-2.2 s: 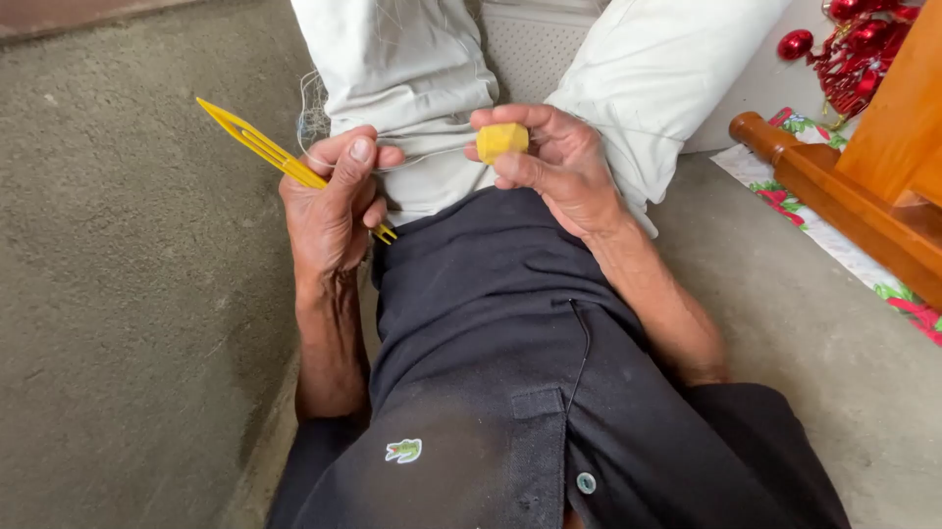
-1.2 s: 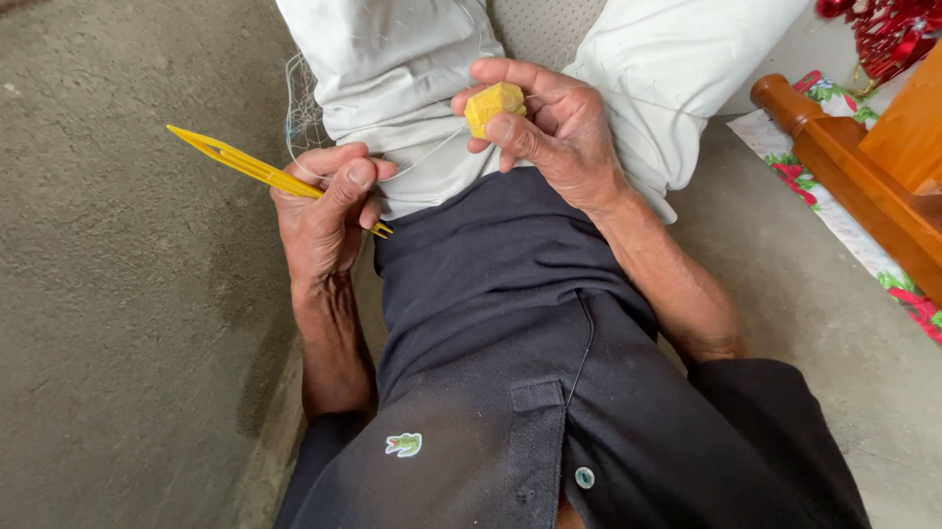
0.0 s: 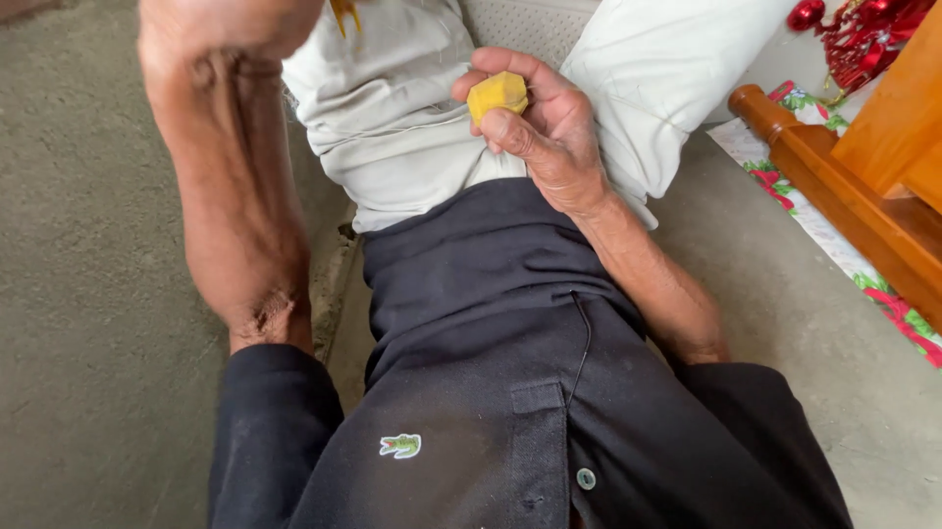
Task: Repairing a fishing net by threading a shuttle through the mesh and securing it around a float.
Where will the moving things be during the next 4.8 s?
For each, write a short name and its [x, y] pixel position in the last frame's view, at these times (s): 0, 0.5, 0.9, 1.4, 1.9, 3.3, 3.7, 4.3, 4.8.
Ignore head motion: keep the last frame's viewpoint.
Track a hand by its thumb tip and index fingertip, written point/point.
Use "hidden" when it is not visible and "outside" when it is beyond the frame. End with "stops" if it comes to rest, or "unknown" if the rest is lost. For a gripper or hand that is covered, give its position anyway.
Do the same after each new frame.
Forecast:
yellow netting shuttle: [328, 141] [295, 31] [228, 31] [235, 29] [208, 14] outside outside [493, 134] [283, 88]
yellow net float: [497, 97] [510, 58] [508, 25] [518, 24] [533, 17] outside [558, 16] outside outside
clear nylon fishing net: [412, 66] [428, 39] [412, 21] [407, 11] outside outside outside outside outside
right hand: [489, 129]/[482, 61] [522, 57]/outside outside outside [534, 11]/outside outside outside outside outside

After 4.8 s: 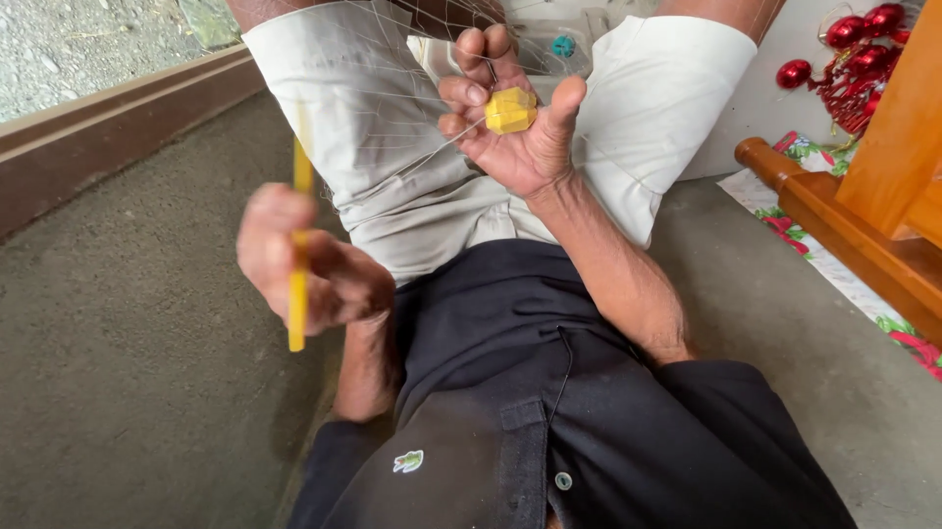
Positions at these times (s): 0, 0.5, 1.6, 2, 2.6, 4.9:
yellow netting shuttle: [300, 228] [383, 133] [284, 220] [391, 230] [297, 134] [361, 235]
yellow net float: [511, 110] [512, 120] [522, 107] [535, 116] [523, 132] [474, 156]
clear nylon fishing net: [412, 81] [411, 60] [427, 96] [437, 93] [437, 96] [473, 60]
left hand: [318, 244]/[291, 253] [430, 101]/[415, 90] [281, 211]/[313, 187] [419, 231]/[445, 214] [287, 87]/[306, 58] [420, 227]/[380, 237]
right hand: [581, 92]/[499, 39] [619, 100]/[491, 42] [540, 72]/[493, 25] [553, 90]/[503, 38] [502, 122]/[478, 41] outside

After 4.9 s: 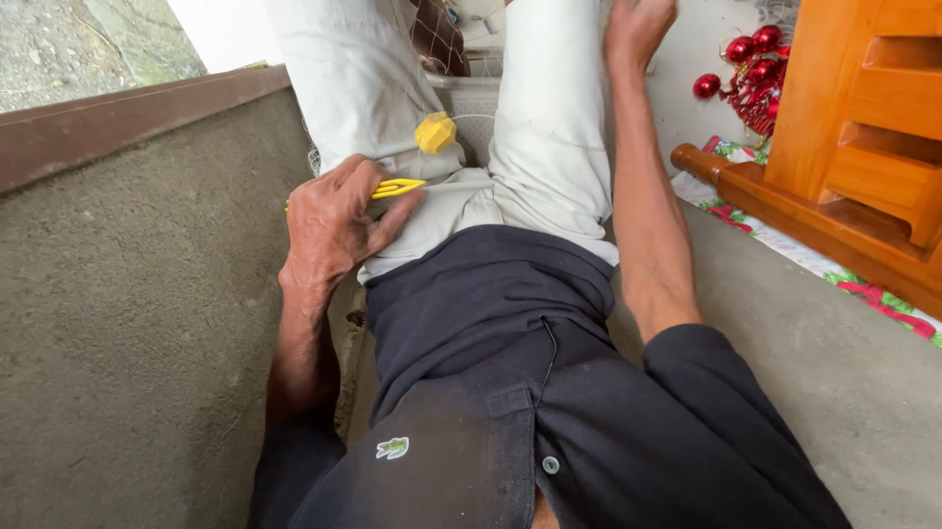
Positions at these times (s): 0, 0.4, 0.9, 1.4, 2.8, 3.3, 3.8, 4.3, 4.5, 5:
yellow netting shuttle: [356, 195] [351, 202] [366, 185] [382, 163] [437, 120] [531, 150] [507, 104] [523, 65] [549, 53] [581, 41]
yellow net float: [436, 132] [436, 132] [436, 132] [436, 132] [468, 115] [483, 105] [499, 85] stops
clear nylon fishing net: [434, 51] [434, 51] [434, 51] [434, 51] [454, 35] [438, 7] outside outside [425, 9] [426, 27]
left hand: [414, 187]/[375, 196] [408, 193]/[359, 212] [422, 196]/[382, 199] [421, 160]/[424, 163] [466, 99]/[463, 58] [548, 144]/[561, 118] [538, 96]/[539, 73] [561, 68]/outside [593, 46]/outside [335, 25]/outside
right hand: outside [622, 59]/[612, 46] [612, 118]/[598, 112] [603, 149]/[588, 150] [502, 71]/[495, 55] [519, 50]/[509, 28] [557, 11]/[526, 1] [511, 73]/[501, 41] [510, 66]/[478, 56] [546, 61]/[512, 94]

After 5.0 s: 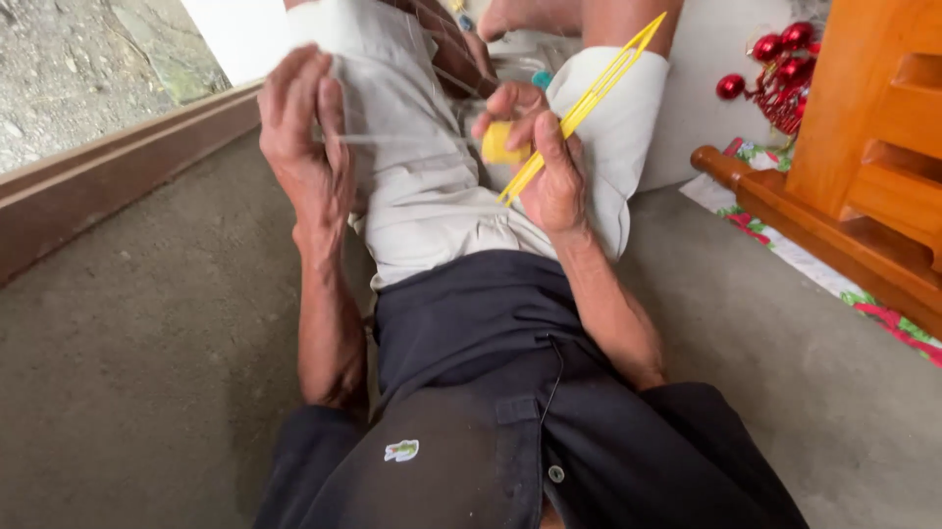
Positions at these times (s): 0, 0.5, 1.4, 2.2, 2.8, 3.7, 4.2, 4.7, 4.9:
yellow netting shuttle: [580, 112] [567, 193] [568, 199] [561, 194] [546, 189] stops
yellow net float: [505, 143] [523, 228] [540, 246] [527, 245] [516, 245] [521, 250] stops
clear nylon fishing net: [434, 81] [481, 91] [531, 109] [527, 127] [515, 131] [521, 126] [519, 128] [530, 130] [530, 132]
left hand: [345, 97]/[329, 71] [367, 204]/[370, 188] [413, 206]/[402, 188] [412, 160]/[411, 150] [417, 188]/[414, 187] [367, 156]/[396, 167] [360, 138]/[350, 122] [436, 158]/[440, 175] [412, 150]/[414, 185]
right hand: [546, 131]/[513, 159] [548, 199]/[522, 232] [550, 210]/[521, 241] [540, 213]/[510, 240] stops

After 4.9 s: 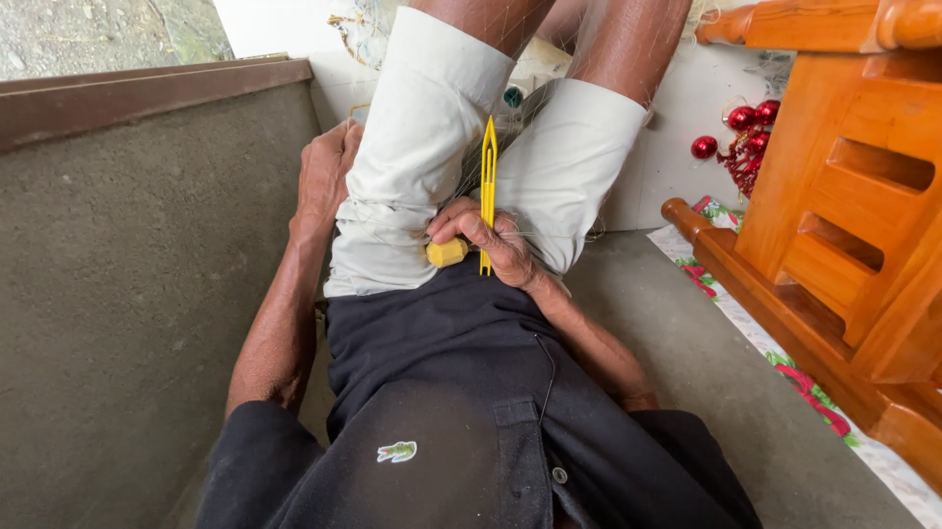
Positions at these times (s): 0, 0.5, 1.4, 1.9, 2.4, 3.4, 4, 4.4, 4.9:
yellow netting shuttle: [487, 195] [487, 194] [486, 194] [486, 196] [485, 198] [520, 152] [393, 84] [324, 42] [354, 50]
yellow net float: [447, 251] [447, 249] [448, 251] [446, 251] [446, 248] hidden [435, 183] [438, 195] [438, 195]
clear nylon fishing net: [474, 132] [473, 129] [465, 135] [465, 133] [459, 117] [460, 80] [460, 91] [489, 93] [517, 100]
left hand: [360, 131]/[356, 168] [383, 145]/[357, 134] [373, 217]/[368, 206] [376, 241]/[382, 203] [353, 256]/[383, 213] [531, 170]/[496, 147] [414, 89]/[407, 121] [314, 3]/[330, 39] outside/[353, 26]
right hand: [467, 216]/[435, 239] [467, 214]/[434, 235] [468, 215]/[433, 235] [468, 214]/[433, 235] [465, 219]/[430, 233] [483, 195]/[464, 170] [499, 177]/[482, 152] [507, 170]/[499, 142] [533, 168]/[524, 141]

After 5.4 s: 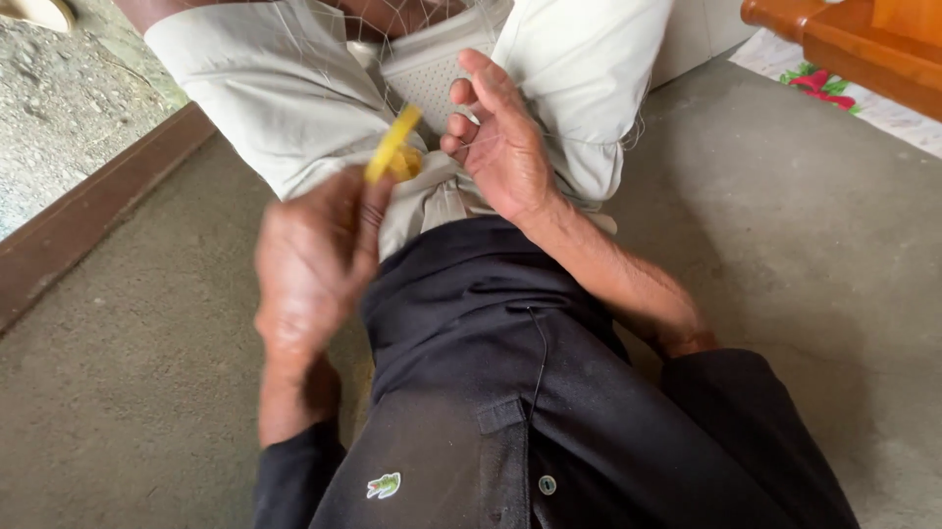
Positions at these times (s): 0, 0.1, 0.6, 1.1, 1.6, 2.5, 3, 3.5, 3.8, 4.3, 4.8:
yellow netting shuttle: [380, 165] [433, 195] [499, 230] [505, 200] [531, 195] [536, 176] [322, 239] [295, 56] outside [370, 21] [379, 51]
clear nylon fishing net: [375, 44] [380, 47] [341, 10] [306, 25] [322, 19] [337, 24] [333, 46] [380, 79] [391, 101] [388, 116] [383, 115]
left hand: [381, 179]/[379, 196] [435, 211]/[429, 216] [526, 227]/[528, 215] [537, 194]/[532, 181] [554, 189]/[562, 169] [570, 183]/[558, 170] [340, 256]/[345, 220] [302, 64]/[324, 30] [359, 15]/outside [367, 34]/[386, 23] [362, 45]/[378, 47]
right hand: [485, 89]/[466, 55] [491, 80]/[467, 44] [469, 72]/[452, 72] [479, 74]/[453, 66] [482, 74]/[458, 68] [487, 98]/[470, 74] [489, 96]/[479, 75] [486, 92]/[469, 72] [489, 89]/[471, 70] [487, 88]/[467, 74] [481, 101]/[462, 75]

